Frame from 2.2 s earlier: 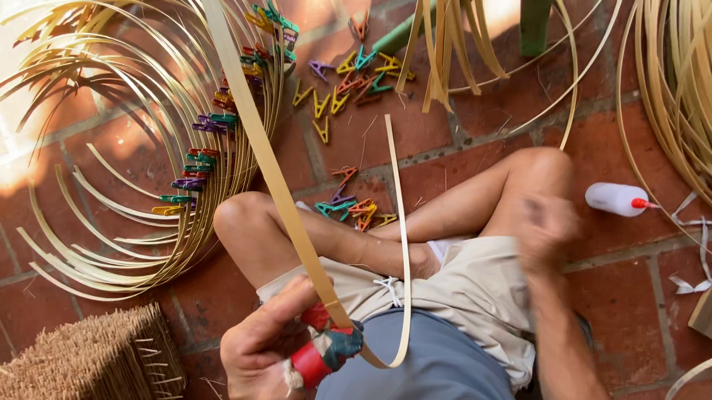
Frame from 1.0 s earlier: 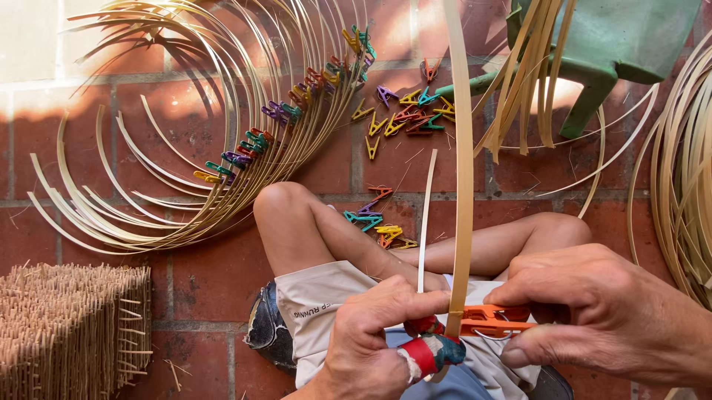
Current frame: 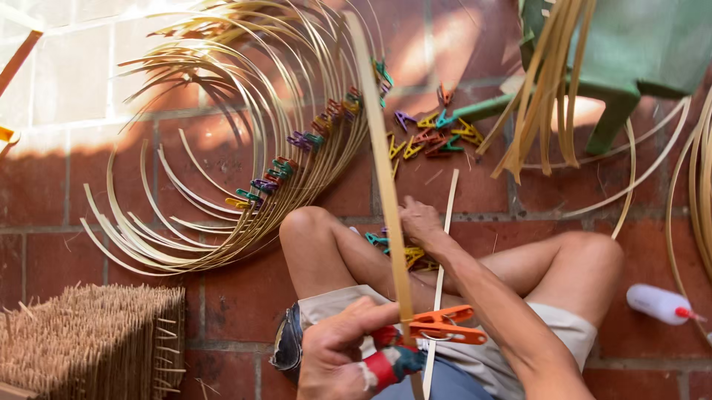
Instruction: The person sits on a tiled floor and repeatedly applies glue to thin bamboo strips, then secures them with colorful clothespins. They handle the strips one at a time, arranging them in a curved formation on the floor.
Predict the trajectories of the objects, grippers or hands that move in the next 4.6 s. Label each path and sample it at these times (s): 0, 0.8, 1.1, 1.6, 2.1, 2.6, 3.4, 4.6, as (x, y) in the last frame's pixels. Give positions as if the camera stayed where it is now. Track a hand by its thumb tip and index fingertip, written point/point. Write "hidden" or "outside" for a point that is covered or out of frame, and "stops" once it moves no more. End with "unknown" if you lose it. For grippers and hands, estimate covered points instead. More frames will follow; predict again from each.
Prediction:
orange clothespin: (445, 326) (493, 316) (516, 340) (517, 349) (457, 304) (501, 346) hidden hidden
orange clothespin: hidden (481, 176) (384, 297) (381, 325) (383, 311) hidden hidden hidden
long spliced bamboo strip: (406, 311) (458, 306) (460, 340) (443, 201) (416, 288) (433, 194) outside hidden
left hand: (411, 362)/(411, 308) (450, 349)/(453, 329) (455, 364)/(457, 343) (443, 376)/(450, 346) (426, 349)/(417, 317) (414, 368)/(419, 327) outside (252, 216)/(264, 207)
right hand: (396, 218)/(394, 208) (430, 173)/(418, 123) (397, 335)/(392, 283) (388, 356)/(395, 310) (364, 279)/(298, 212) (387, 363)/(398, 315) (545, 219)/(541, 216) (528, 136)/(531, 138)

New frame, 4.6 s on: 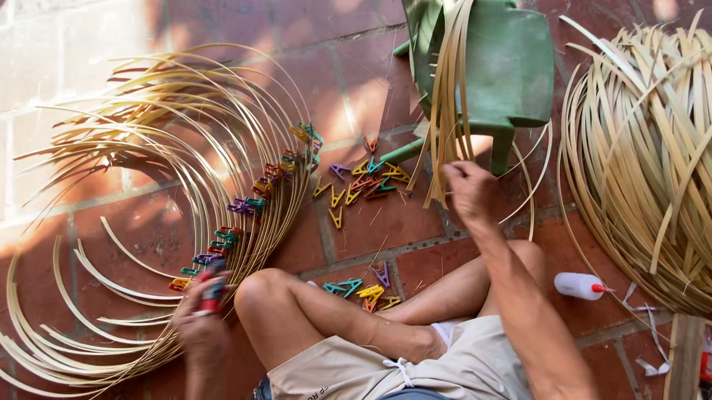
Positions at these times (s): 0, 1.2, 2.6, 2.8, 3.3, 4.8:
thin bamboo strip: hidden (315, 333) (401, 344) (391, 340) (390, 361) (461, 397)
thin bamboo strip: hidden (458, 121) (555, 210) (419, 173) (360, 162) (460, 168)
left hand: (206, 292)/(218, 280) (233, 236)/(270, 191) (401, 386)/(390, 339) (395, 376)/(376, 332) (381, 345)/(368, 305) (453, 354)/(455, 324)
right hand: (446, 165)/(448, 166) (457, 153)/(453, 148) (543, 191)/(526, 184) (405, 233)/(404, 227) (366, 234)/(364, 237) (473, 304)/(459, 275)

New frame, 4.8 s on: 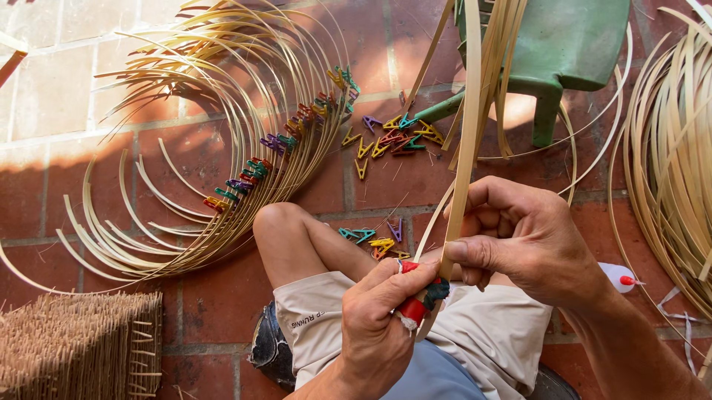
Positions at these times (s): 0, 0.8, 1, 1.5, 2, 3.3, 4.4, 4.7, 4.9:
white glue bottle with red cap: (615, 278) (615, 278) (615, 278) (615, 278) (601, 264) (533, 260) (624, 229) (591, 266) (586, 263)
thin bamboo strip: (426, 328) (425, 354) (427, 352) (407, 365) (410, 361) (432, 351) (420, 347) (387, 329) (373, 333)
thin bamboo strip: (471, 111) (455, 115) (438, 123) (391, 135) (377, 153) (459, 125) (445, 122) (348, 146) (247, 153)
left hand: (429, 293)/(434, 263) (445, 303)/(448, 247) (443, 303)/(438, 247) (381, 326)/(381, 274) (378, 320)/(380, 270) (467, 314)/(467, 260) (440, 313)/(436, 262) (359, 323)/(354, 274) (316, 344)/(317, 291)
right hand: (456, 248)/(451, 221) (514, 259)/(508, 230) (502, 277)/(502, 250) (555, 289)/(569, 276) (584, 245)/(642, 253) (579, 313)/(566, 266) (604, 246)/(654, 224) (579, 261)/(624, 258) (589, 283)/(612, 280)

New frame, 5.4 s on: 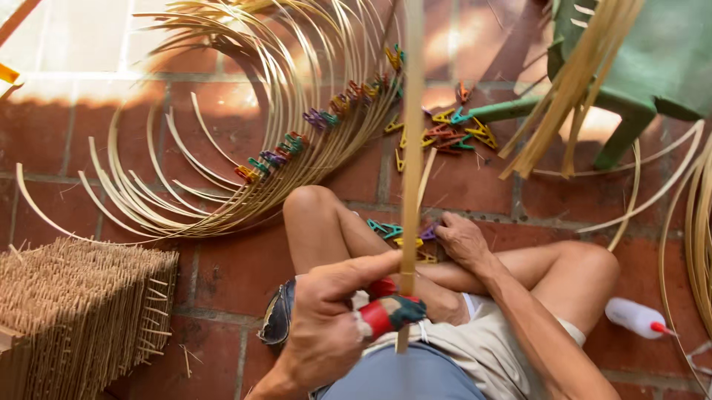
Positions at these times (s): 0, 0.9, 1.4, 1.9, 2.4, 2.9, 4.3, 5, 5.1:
purple clothespin: (429, 232) (473, 337) (470, 317) (460, 299) (474, 321) (494, 355) hidden hidden hidden
yellow clothespin: (400, 160) (400, 160) (400, 160) (402, 164) (483, 226) (392, 306) (245, 176) stops
thin bamboo strip: (402, 344) (397, 281) (401, 272) (405, 267) (407, 269) (437, 218) hidden hidden hidden
thin bamboo strip: (413, 122) (526, 133) (532, 119) (523, 104) (532, 134) (543, 118) hidden hidden hidden
left hand: (387, 321)/(387, 274) (447, 360)/(460, 315) (445, 353)/(457, 319) (438, 337)/(441, 320) (454, 344)/(455, 321) (446, 346)/(447, 327) (243, 192)/(255, 179) (364, 235)/(374, 229) (381, 244)/(389, 239)
right hand: (432, 232)/(432, 227) (521, 366)/(500, 325) (515, 257)/(490, 239) (397, 165)/(411, 161) (503, 252)/(486, 198) (422, 357)/(354, 259) (523, 270)/(517, 266) (581, 75)/(588, 77) (583, 68)/(590, 70)

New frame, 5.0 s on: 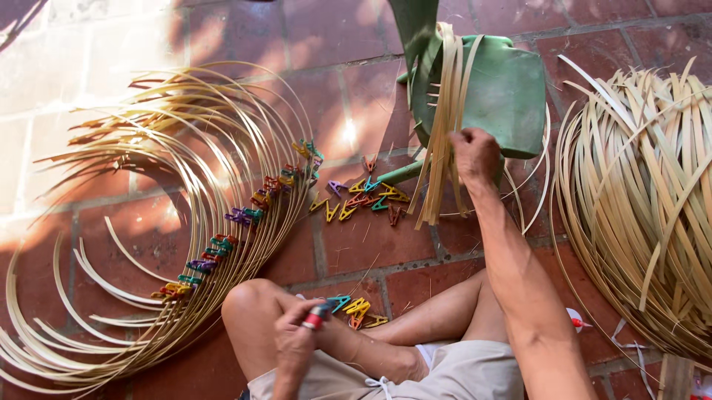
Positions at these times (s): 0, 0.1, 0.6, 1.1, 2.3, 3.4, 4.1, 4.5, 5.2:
thin bamboo strip: (458, 122) (458, 119) (438, 293) (315, 393) (345, 352) (351, 351) (370, 326) outside outside
thin bamboo strip: hidden hidden hidden hidden (344, 215) (346, 206) (407, 204) (386, 234) (393, 227)
left hand: (319, 310)/(326, 301) (337, 313)/(344, 305) (231, 192)/(291, 182) (175, 339)/(194, 281) (345, 389)/(333, 357) (347, 375)/(344, 343) (383, 362)/(383, 338) (408, 386)/(398, 351) (434, 399)/(422, 337)
right hand: (449, 133)/(456, 132) (449, 127)/(455, 127) (416, 327)/(410, 317) (437, 219)/(439, 213) (357, 318)/(350, 300) (353, 303)/(348, 294) (401, 328)/(389, 259) (409, 354)/(382, 292) (548, 312)/(550, 305)

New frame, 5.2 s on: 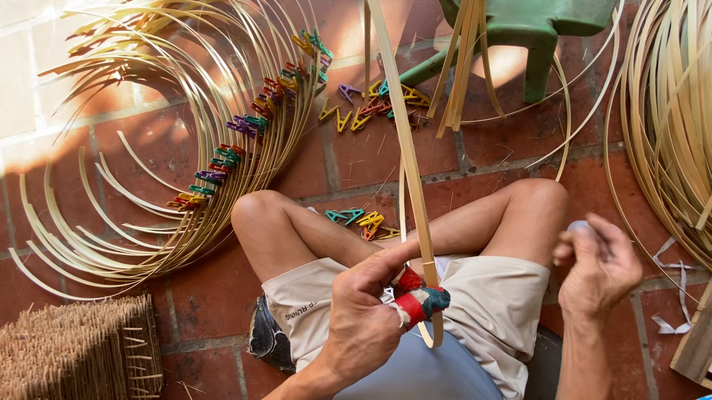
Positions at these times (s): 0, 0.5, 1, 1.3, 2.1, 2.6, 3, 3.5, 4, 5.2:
white glue bottle with red cap: (578, 230) (603, 227) (604, 252) (584, 264) (593, 274) (621, 210) (597, 229) stops
yellow clothespin: hidden hidden (370, 219) (370, 219) (370, 219) (370, 219) (370, 219) hidden hidden (471, 291)
yellow clothespin: hidden hidden hidden hidden hidden hidden hidden hidden (372, 182) (357, 193)
thin bamboo strip: (429, 339) (438, 343) (445, 346) (450, 347) (454, 348) (428, 347) (409, 338) (390, 306) (387, 320) (402, 341)
thin bamboo strip: (402, 122) (412, 106) (434, 109) (454, 108) (467, 107) (425, 111) (336, 142) (347, 143) (337, 142) (414, 125)
left hand: (435, 302)/(428, 244) (456, 304)/(440, 243) (465, 306)/(455, 245) (477, 304)/(466, 240) (483, 309)/(480, 243) (440, 312)/(433, 257) (385, 344)/(377, 287) (376, 341)/(371, 300) (371, 339)/(366, 296) (419, 316)/(415, 281)
right hand: (582, 228)/(586, 220) (590, 202)/(653, 198) (573, 271)/(613, 220) (580, 296)/(580, 236) (586, 296)/(577, 237) (601, 217)/(650, 194) (588, 246)/(636, 247) (366, 219)/(382, 208) (369, 169)/(392, 156) (498, 308)/(478, 277)

